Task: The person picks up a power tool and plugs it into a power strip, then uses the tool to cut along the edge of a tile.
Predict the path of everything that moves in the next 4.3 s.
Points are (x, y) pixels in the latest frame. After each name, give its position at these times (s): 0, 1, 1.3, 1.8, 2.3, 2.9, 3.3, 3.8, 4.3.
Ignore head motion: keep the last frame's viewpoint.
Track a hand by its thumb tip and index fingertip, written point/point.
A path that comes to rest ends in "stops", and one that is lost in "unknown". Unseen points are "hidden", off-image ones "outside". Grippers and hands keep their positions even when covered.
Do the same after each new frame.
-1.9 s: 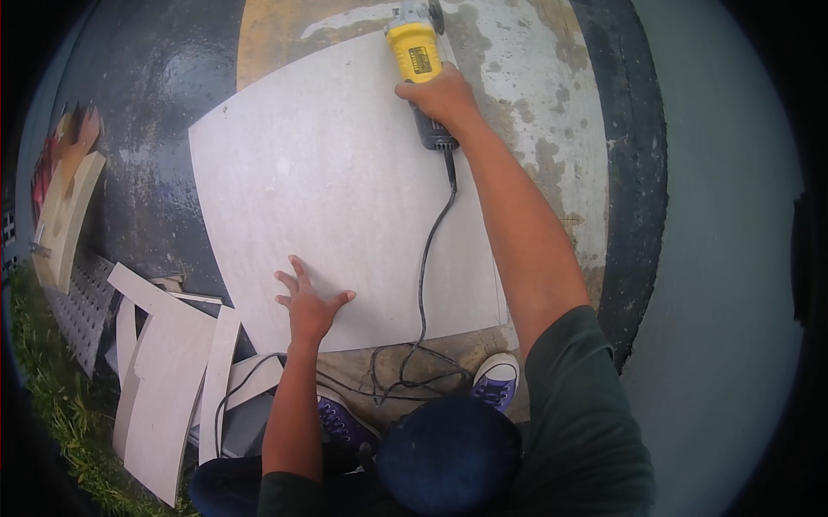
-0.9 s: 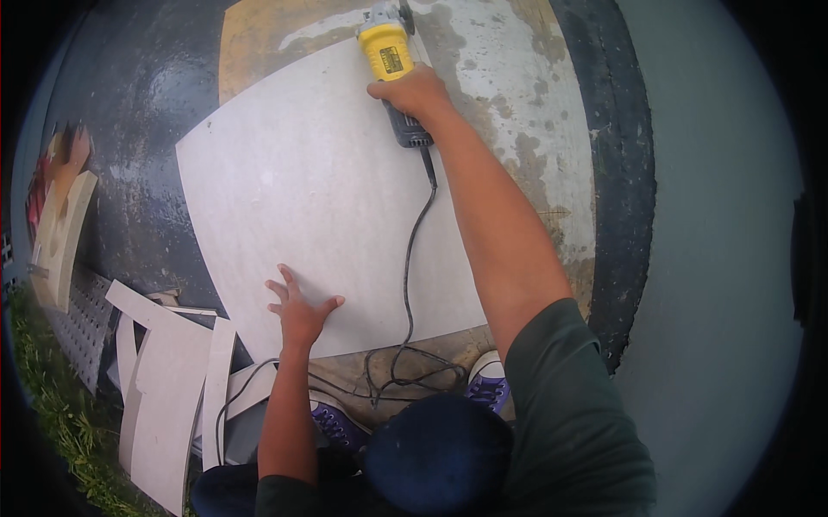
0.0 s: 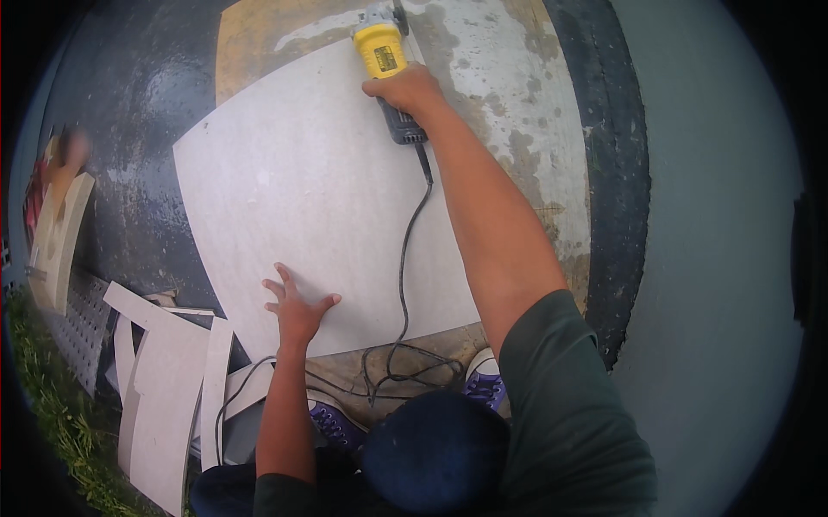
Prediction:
yellow corded angle grinder: (388, 67) (394, 88) (398, 95) (401, 106) (404, 119) (399, 97) (393, 79) (390, 79) (395, 93)
right hand: (365, 93)/(398, 80) (373, 117)/(407, 101) (376, 124)/(409, 108) (380, 136)/(413, 121) (384, 150)/(417, 132) (379, 128)/(411, 114) (372, 107)/(402, 96) (371, 107)/(402, 95) (375, 123)/(409, 107)

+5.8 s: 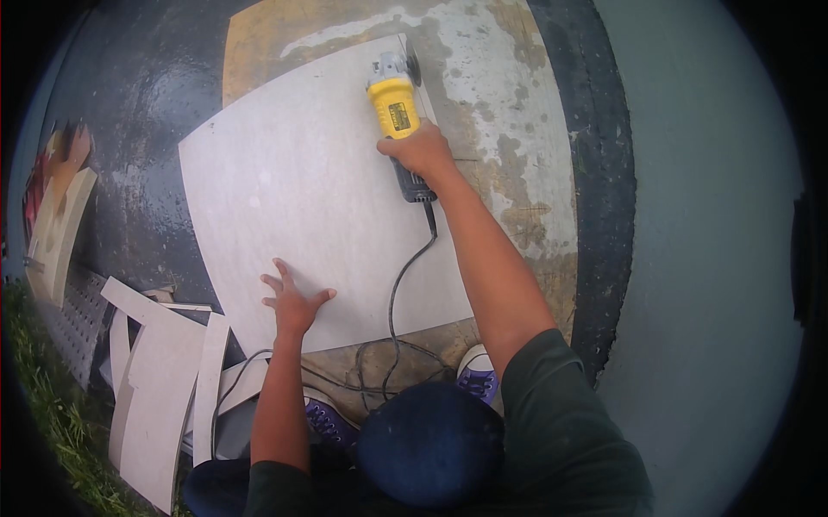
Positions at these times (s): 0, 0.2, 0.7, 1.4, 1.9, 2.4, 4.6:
yellow corded angle grinder: (399, 121) (399, 122) (403, 136) (409, 156) (412, 171) (414, 180) (402, 135)
right hand: (380, 148)/(411, 135) (380, 149)/(411, 136) (384, 165)/(414, 148) (392, 187)/(421, 168) (396, 202)/(424, 181) (401, 210)/(427, 193) (384, 163)/(414, 148)

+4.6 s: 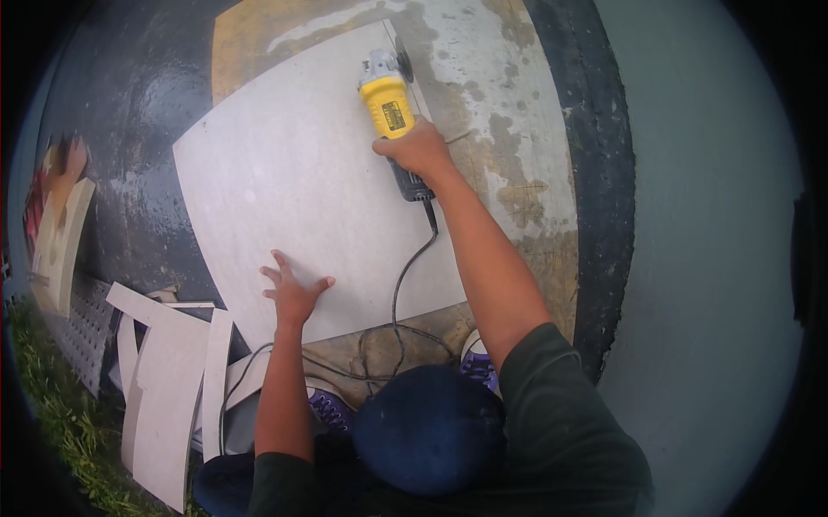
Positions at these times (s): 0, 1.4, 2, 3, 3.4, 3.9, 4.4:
yellow corded angle grinder: (393, 120) (400, 143) (404, 154) (411, 177) (414, 186) (416, 191) (418, 195)
right hand: (376, 149)/(406, 133) (383, 172)/(413, 153) (388, 183)/(416, 162) (398, 207)/(425, 185) (401, 216)/(428, 194) (402, 220)/(429, 199) (406, 224)/(428, 203)

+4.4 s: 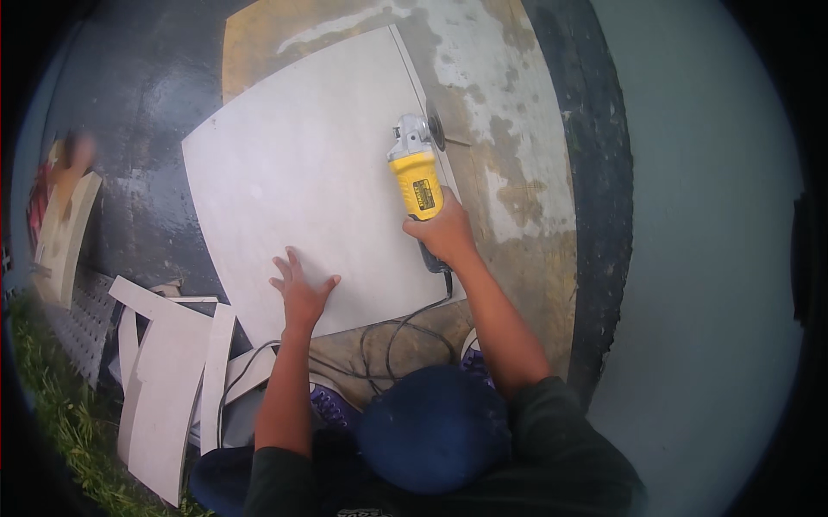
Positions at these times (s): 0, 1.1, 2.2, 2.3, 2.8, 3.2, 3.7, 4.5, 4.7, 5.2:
yellow corded angle grinder: (419, 194) (572, 292) (390, 120) (391, 117) (389, 108) (391, 108) (388, 104) (389, 108) (391, 113) (396, 124)
large off-white square tile: (321, 185) (319, 183) (307, 141) stops
left hand: (344, 282)/(286, 250) (362, 330)/(353, 293) (330, 281)/(324, 228) (331, 281)/(325, 227) unknown
right hand: (407, 221)/(429, 202) (544, 332)/(563, 287) (380, 152)/(404, 131) (380, 148)/(404, 127) (377, 137)/(403, 119) (378, 134)/(404, 118) (372, 131)/(402, 114) (373, 135)/(402, 118) (375, 141)/(404, 124) (380, 151)/(408, 134)

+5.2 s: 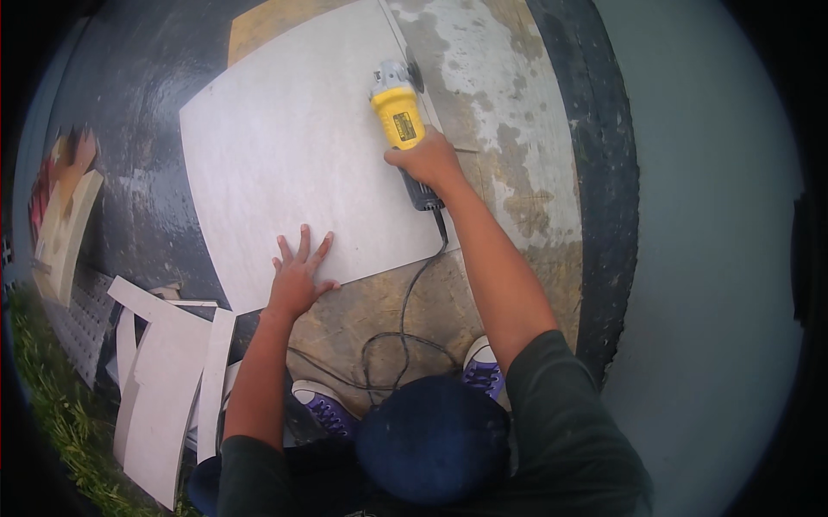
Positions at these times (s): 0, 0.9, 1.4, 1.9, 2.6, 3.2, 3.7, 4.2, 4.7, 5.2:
yellow corded angle grinder: (404, 131) (409, 148) (414, 160) (418, 174) (423, 192) (428, 207) (431, 217) (435, 228) (438, 238) (441, 250)
right hand: (387, 158)/(415, 142) (394, 176)/(422, 158) (398, 188)/(426, 169) (406, 201)/(431, 185) (409, 222)/(436, 199) (415, 235)/(439, 214) (419, 245)/(442, 223) (422, 257)/(445, 233) (427, 267)/(451, 246) (430, 280)/(456, 257)

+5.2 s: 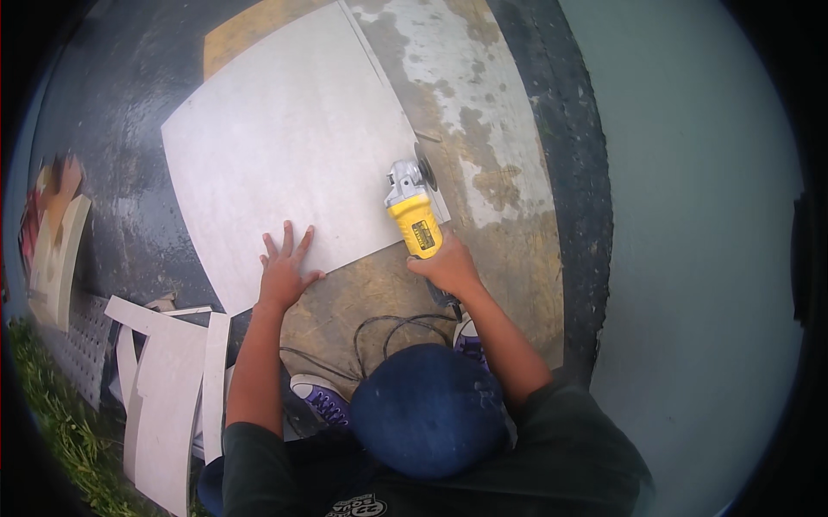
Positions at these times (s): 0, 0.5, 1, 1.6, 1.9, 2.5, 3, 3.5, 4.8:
yellow corded angle grinder: (419, 233) (423, 244) (427, 253) (429, 261) (431, 267) (434, 276) (436, 279) (436, 279) (379, 139)
right hand: (411, 261)/(434, 238) (415, 274)/(438, 247) (419, 282)/(441, 257) (422, 292)/(445, 268) (422, 298)/(446, 273) (425, 307)/(449, 282) (428, 310)/(450, 285) (428, 311)/(451, 285) (368, 170)/(394, 152)

